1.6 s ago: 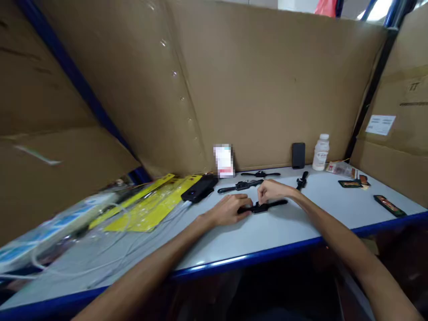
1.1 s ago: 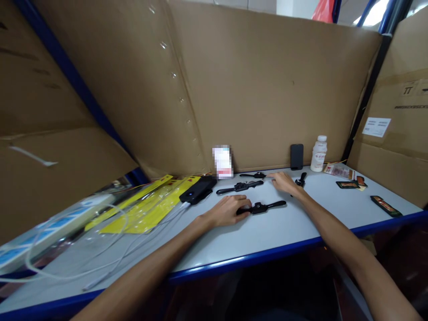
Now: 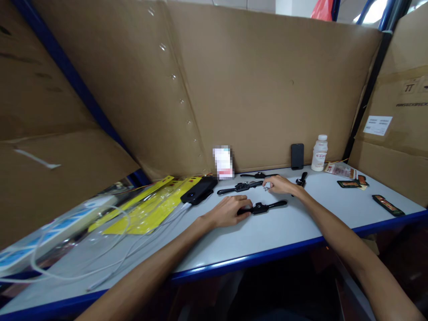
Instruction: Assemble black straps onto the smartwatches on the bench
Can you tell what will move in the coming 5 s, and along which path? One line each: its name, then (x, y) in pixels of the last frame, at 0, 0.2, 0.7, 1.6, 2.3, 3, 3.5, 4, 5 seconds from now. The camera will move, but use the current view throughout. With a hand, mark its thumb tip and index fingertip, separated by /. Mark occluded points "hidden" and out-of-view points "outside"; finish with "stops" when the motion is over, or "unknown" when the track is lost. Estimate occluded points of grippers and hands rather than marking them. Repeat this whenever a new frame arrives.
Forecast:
right hand: (270, 191)/(263, 186) (271, 190)/(266, 190) (272, 190)/(268, 193) (264, 200)/(257, 205) (256, 203)/(258, 204) (258, 201)/(253, 205) (256, 204)/(260, 204) (256, 201)/(256, 201) (256, 200)/(257, 205)

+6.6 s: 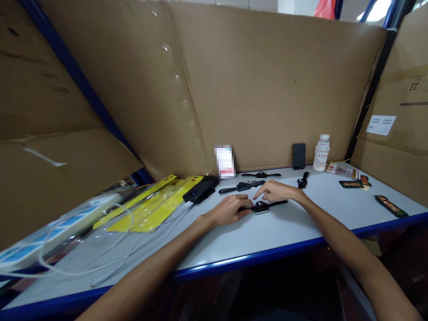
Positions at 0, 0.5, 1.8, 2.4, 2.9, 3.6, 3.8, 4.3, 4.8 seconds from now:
right hand: (266, 198)/(254, 199) (268, 193)/(258, 199) (268, 199)/(262, 203) (267, 196)/(255, 202) (268, 197)/(260, 202) (269, 201)/(267, 206) (264, 200)/(259, 200) (260, 207)/(260, 203) (258, 207)/(261, 203)

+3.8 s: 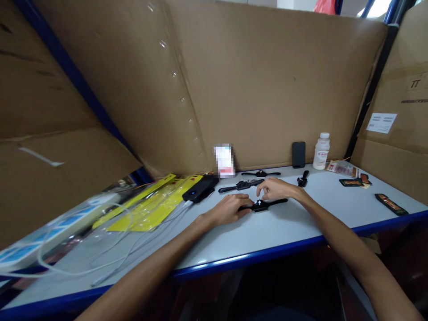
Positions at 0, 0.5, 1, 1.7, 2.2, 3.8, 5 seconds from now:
right hand: (264, 198)/(258, 199) (260, 206)/(260, 202) (258, 206)/(261, 201) (258, 206)/(261, 202) (261, 201)/(260, 199) (262, 188)/(261, 191) (262, 188)/(259, 182)

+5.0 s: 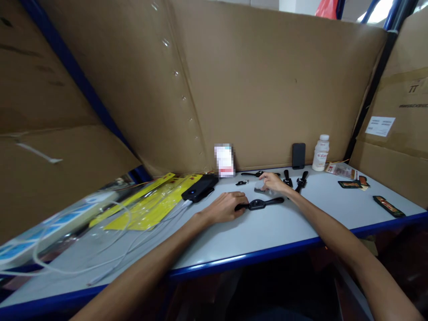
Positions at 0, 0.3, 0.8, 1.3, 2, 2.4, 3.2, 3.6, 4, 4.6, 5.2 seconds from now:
small grey watch plate: (259, 190) (256, 195) (256, 202) (257, 200) (257, 201) hidden hidden hidden hidden hidden hidden
small black watch cover: (241, 183) (241, 183) (241, 183) (241, 183) (253, 187) (255, 203) stops
left hand: (242, 208)/(247, 207) (242, 207)/(248, 207) (242, 207)/(249, 206) (243, 209)/(249, 207) (244, 208)/(248, 207) (243, 208)/(248, 208) (255, 209)/(254, 204) (252, 210)/(253, 203) (251, 210)/(257, 197) (246, 207)/(257, 205) (256, 209)/(256, 200)
right hand: (262, 189)/(259, 183) (257, 193)/(259, 192) (257, 199)/(258, 200) (253, 184)/(250, 186) (252, 189)/(253, 193) (259, 200)/(259, 205) (264, 208)/(260, 199) (259, 209)/(259, 202) (256, 184)/(254, 181) (268, 188)/(264, 186) (270, 189)/(265, 188)

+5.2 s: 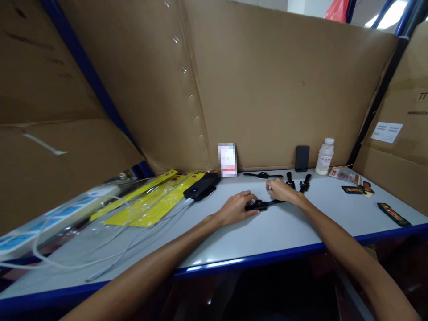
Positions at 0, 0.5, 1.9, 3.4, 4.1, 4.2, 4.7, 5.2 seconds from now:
left hand: (257, 211)/(257, 202) (257, 209)/(255, 205) (247, 208)/(249, 206) stops
right hand: (272, 190)/(267, 190) (269, 193)/(266, 191) (259, 199)/(254, 199) (257, 196)/(257, 197) (257, 195)/(260, 198) (256, 194)/(261, 197) (260, 199)/(253, 202) (256, 199)/(258, 198)

